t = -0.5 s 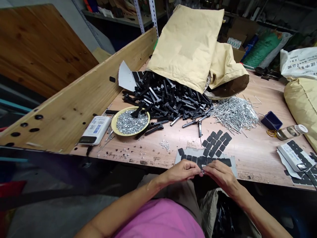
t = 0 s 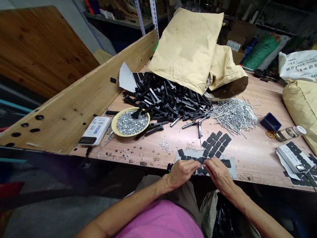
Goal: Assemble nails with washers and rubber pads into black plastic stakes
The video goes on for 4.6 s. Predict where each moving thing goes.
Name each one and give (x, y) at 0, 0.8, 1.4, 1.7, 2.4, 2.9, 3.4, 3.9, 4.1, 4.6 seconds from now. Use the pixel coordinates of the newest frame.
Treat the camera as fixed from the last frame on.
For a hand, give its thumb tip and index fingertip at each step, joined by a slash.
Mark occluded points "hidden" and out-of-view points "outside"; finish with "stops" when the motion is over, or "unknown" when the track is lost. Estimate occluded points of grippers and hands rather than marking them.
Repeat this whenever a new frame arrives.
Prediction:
black plastic stake with nail: (170, 168) (200, 171) (234, 152) (233, 153) (236, 153) hidden hidden hidden hidden hidden
black plastic stake with nail: (200, 131) (200, 131) (200, 131) (200, 131) (200, 131) (201, 128) (182, 154) (144, 177) (144, 177) (167, 147)
left hand: (200, 166)/(201, 169) (205, 152)/(206, 153) (190, 160)/(194, 156) (190, 159)/(195, 154) (195, 156)/(200, 152) (202, 142)/(201, 143) (185, 152)/(188, 151) (156, 144)/(159, 143) (158, 145)/(161, 143) (172, 145)/(177, 144)
right hand: (204, 165)/(203, 167) (203, 158)/(198, 158) (222, 145)/(217, 147) (221, 146)/(218, 148) (219, 145)/(217, 148) (240, 197)/(235, 188) (191, 138)/(188, 140) (170, 141)/(168, 143) (170, 138)/(168, 141) (175, 141)/(180, 140)

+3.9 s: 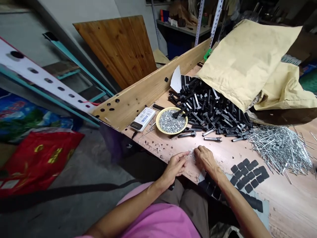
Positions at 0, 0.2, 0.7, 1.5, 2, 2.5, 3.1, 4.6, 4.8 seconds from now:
black plastic stake with nail: (172, 185) (172, 185) (200, 164) (213, 175) (219, 185) (224, 184) (225, 187) (234, 191) (236, 195)
left hand: (191, 156)/(190, 153) (192, 157)/(192, 154) (207, 165)/(209, 163) (218, 177)/(219, 172) (226, 190)/(226, 187) (223, 186)/(228, 184) (225, 188)/(229, 188) (241, 184)/(240, 184) (245, 182)/(245, 181)
right hand: (199, 153)/(195, 154) (199, 151)/(197, 153) (210, 160)/(213, 160) (223, 175)/(217, 173) (230, 189)/(223, 186) (234, 188)/(228, 186) (235, 191)/(229, 189) (247, 191)/(237, 188) (241, 189)/(233, 182)

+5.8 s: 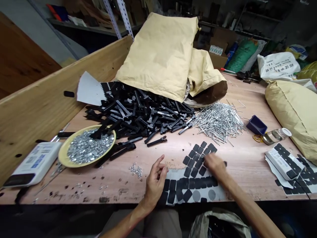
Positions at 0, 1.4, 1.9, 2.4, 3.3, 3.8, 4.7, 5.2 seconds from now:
bunch of black plastic stakes: hidden hidden (156, 142) (156, 141) (159, 141) (153, 142) (168, 152) (163, 157)
left hand: (164, 167)/(163, 156) (161, 144)/(162, 145) (162, 140)/(168, 139) (163, 139)/(166, 137) (168, 139)/(167, 139) (164, 140)/(163, 141) (179, 161)/(178, 156) (177, 166)/(178, 162)

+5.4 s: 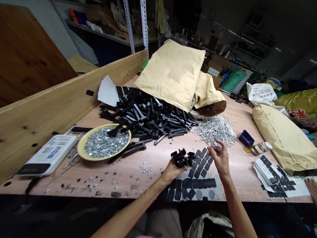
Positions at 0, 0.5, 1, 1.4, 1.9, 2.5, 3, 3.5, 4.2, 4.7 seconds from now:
bunch of black plastic stakes: (182, 159) (185, 163) (185, 163) (185, 164) (180, 162) (178, 158) (174, 152) (173, 152) (178, 153) (169, 150)
silver nail: (209, 148) (202, 149) (199, 155) hidden hidden hidden hidden hidden hidden hidden
silver nail: hidden hidden hidden hidden hidden hidden hidden (208, 147) (188, 145) (178, 141)
left hand: (191, 167)/(188, 160) (190, 170)/(189, 162) (188, 168)/(187, 164) (189, 170)/(188, 164) (188, 166)/(184, 159) (187, 162)/(183, 156) (184, 154)/(181, 150) (181, 159)/(177, 152) (186, 159)/(183, 154) (178, 153)/(175, 150)
right hand: (209, 148)/(213, 139) (201, 154)/(207, 143) (203, 156)/(205, 158) (197, 160)/(195, 160) (210, 147)/(208, 149) (199, 148)/(197, 147) (215, 149)/(212, 149) (209, 153)/(208, 144) (194, 149)/(192, 146) (189, 146)/(186, 147)

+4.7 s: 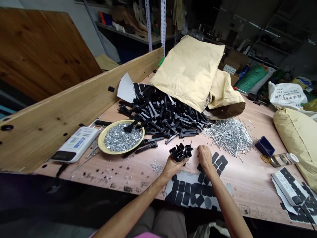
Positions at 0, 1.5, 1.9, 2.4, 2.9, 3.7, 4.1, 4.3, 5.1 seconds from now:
bunch of black plastic stakes: (181, 153) (193, 158) (195, 162) (189, 155) (187, 150) (195, 154) (193, 151) (191, 151) (200, 159)
left hand: (190, 157)/(186, 153) (190, 161)/(191, 161) (192, 164)/(191, 166) (197, 161)/(195, 155) (197, 157)/(194, 157) (199, 163)/(200, 158) (197, 159)/(196, 155) (196, 157)/(196, 154) (197, 165)/(200, 158)
right hand: (200, 149)/(197, 150) (203, 152)/(199, 151) (201, 155)/(193, 151) (218, 143)/(216, 144) (217, 138)/(216, 138) (208, 150)/(208, 145) (213, 143)/(211, 144) (211, 139)/(209, 141) (210, 151)/(213, 150)

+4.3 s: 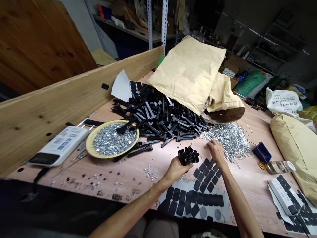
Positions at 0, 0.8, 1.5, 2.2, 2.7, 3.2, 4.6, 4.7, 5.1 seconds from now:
bunch of black plastic stakes: (188, 157) (197, 169) (200, 165) (202, 159) (206, 164) (218, 166) (187, 142) (186, 144) (183, 153)
black plastic stake with nail: hidden hidden hidden hidden hidden (181, 154) (168, 145) (168, 146) (168, 153)
left hand: (192, 164)/(193, 160) (194, 173)/(197, 165) (207, 171)/(202, 160) (201, 157)/(201, 154) (205, 157)/(205, 151) (193, 147)/(187, 162) (174, 139)/(173, 141) (172, 139)/(171, 140) (171, 149)/(173, 146)
right hand: (209, 144)/(207, 146) (209, 160)/(212, 159) (208, 168)/(197, 164) (198, 159)/(196, 156) (201, 159)/(200, 155) (205, 161)/(208, 160) (185, 141)/(188, 140) unknown

